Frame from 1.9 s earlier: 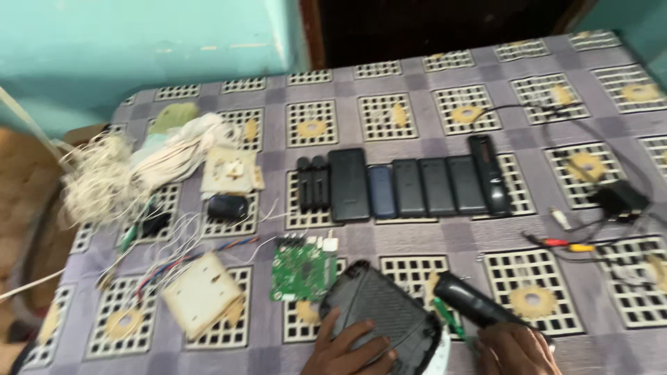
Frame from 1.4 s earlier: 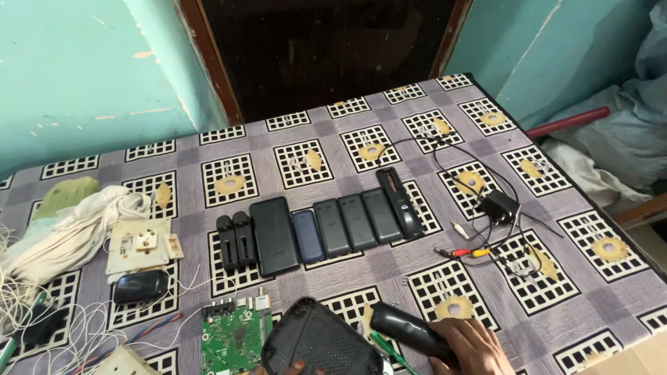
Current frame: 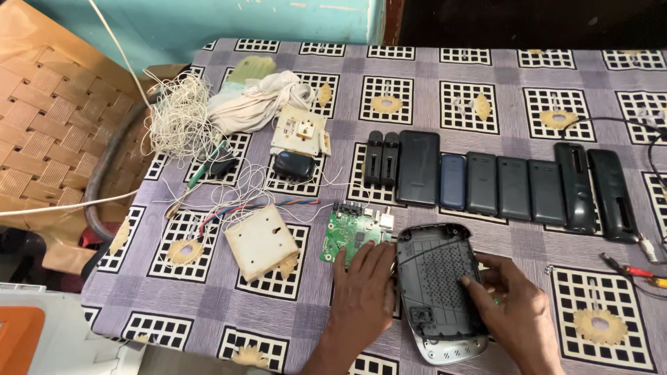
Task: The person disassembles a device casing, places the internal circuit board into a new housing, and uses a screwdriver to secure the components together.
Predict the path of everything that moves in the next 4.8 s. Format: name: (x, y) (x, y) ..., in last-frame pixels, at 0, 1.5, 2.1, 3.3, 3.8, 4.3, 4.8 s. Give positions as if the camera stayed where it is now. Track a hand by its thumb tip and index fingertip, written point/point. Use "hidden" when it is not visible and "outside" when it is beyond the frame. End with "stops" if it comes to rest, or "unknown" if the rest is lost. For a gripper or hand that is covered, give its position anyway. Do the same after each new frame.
black plastic casing half: (440, 282) (441, 258) (439, 268) (436, 273) (435, 270) (445, 260) (434, 258)
black rounded earbud case: (294, 166) (309, 167) (345, 146) (358, 156) stops
left hand: (390, 288)/(388, 242) (306, 182)/(311, 151) (362, 149)/(342, 129) (342, 183)/(339, 152) (307, 174)/(303, 158) (328, 170)/(321, 159) (273, 155)/(271, 147)
right hand: (467, 280)/(482, 262) (483, 261)/(487, 248) (485, 272)/(486, 264) (487, 279)/(487, 270) (485, 276)/(485, 268) (472, 256)/(473, 249) (473, 256)/(469, 244)

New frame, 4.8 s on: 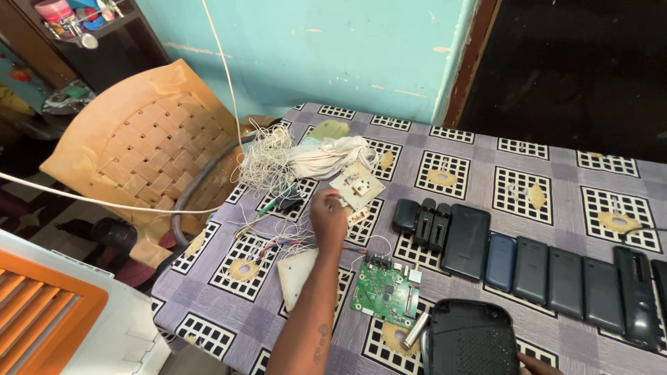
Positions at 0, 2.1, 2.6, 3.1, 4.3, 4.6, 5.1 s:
black plastic casing half: (471, 340) hidden (476, 351) hidden (444, 341) (440, 335) (438, 332)
small black charger plug: (290, 204) (290, 204) (290, 204) (299, 204) (300, 216) (285, 186) (388, 184)
left hand: (339, 198)/(339, 191) (405, 332)/(407, 323) (305, 241)/(302, 228) (301, 212)/(295, 195) (310, 227)/(300, 188) (303, 202)/(277, 167) (407, 193)/(397, 177)

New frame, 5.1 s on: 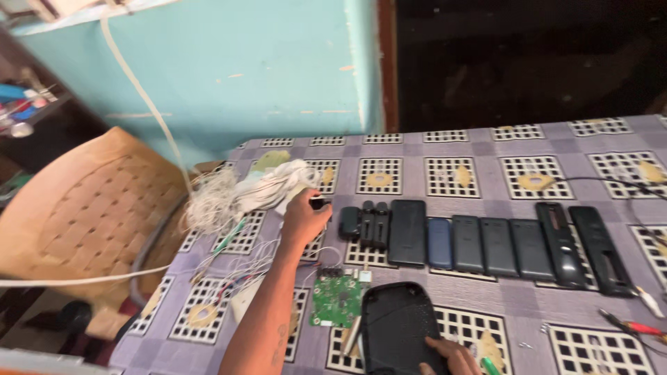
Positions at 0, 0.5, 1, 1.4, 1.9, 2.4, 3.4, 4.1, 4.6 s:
black remote control: (600, 250) (600, 250) (600, 250) (592, 240) (593, 236) (593, 238) (666, 282) (594, 232) (593, 230)
black plastic casing half: (400, 329) (408, 305) stops
small black charger plug: (318, 202) (396, 278) (449, 329) (391, 276) (361, 281) (361, 283) (364, 278) (362, 286) (370, 285)
left hand: (330, 206)/(319, 194) (416, 286)/(418, 267) (463, 322)/(461, 281) (397, 274)/(393, 249) (362, 273)/(360, 254) (365, 277)/(364, 258) (367, 273)/(364, 254) (362, 281)/(365, 260) (372, 276)/(369, 258)
right hand: (421, 363)/(433, 342) (427, 367)/(443, 349) (461, 362)/(484, 298) (604, 258)/(614, 244) (594, 258)/(621, 237) (604, 265)/(637, 247) outside (597, 183)/(603, 181) (590, 244)/(612, 233)

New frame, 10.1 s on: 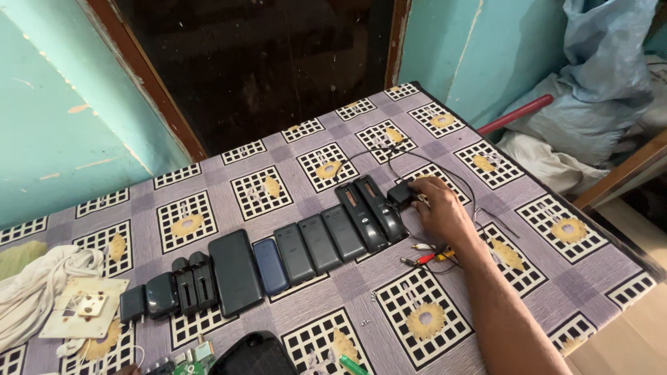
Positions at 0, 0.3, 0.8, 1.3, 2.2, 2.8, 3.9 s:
black plastic casing half: (253, 356) (253, 356) (253, 356) (253, 356) outside (319, 347) outside
black power adapter with cable: (403, 194) (405, 192) (406, 198) (396, 210) stops
right hand: (414, 204)/(411, 182) (416, 202)/(413, 185) (423, 198)/(419, 183) (374, 246)/(372, 236) outside (362, 333)/(358, 334) outside

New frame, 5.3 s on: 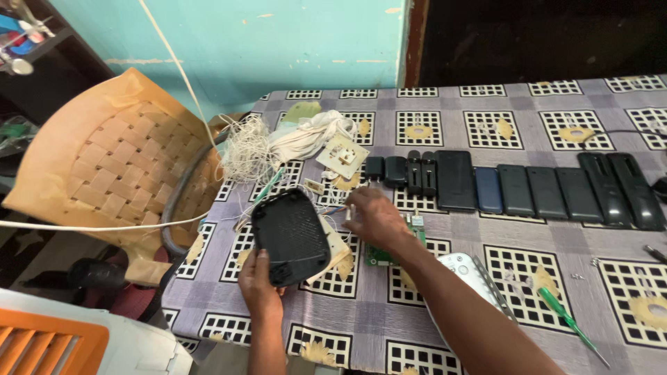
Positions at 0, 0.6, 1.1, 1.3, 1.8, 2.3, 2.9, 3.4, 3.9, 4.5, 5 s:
black plastic casing half: (291, 237) (283, 242) (264, 237) (265, 235) (306, 253) (425, 252) (418, 299) (483, 285) (478, 278) (488, 289) (495, 282)
white perforated casing half: (469, 286) (460, 309) (462, 298) (427, 282) (376, 267) (382, 254) stops
left hand: (264, 252)/(275, 249) (258, 257)/(267, 250) (239, 261)/(249, 252) (239, 259)/(249, 251) (276, 268)/(288, 256) (385, 255)/(393, 246) (382, 294)/(377, 280) (452, 290)/(436, 266) (448, 304)/(438, 274) (452, 320)/(449, 304) (459, 326)/(462, 296)
right hand: (344, 226)/(347, 208) (480, 293)/(487, 274) (498, 298)/(507, 291) (464, 287)/(467, 286) (402, 277)/(409, 266) (492, 288)/(494, 287) (516, 288)/(512, 293) outside outside (497, 363)/(510, 332) (544, 354)/(551, 316)

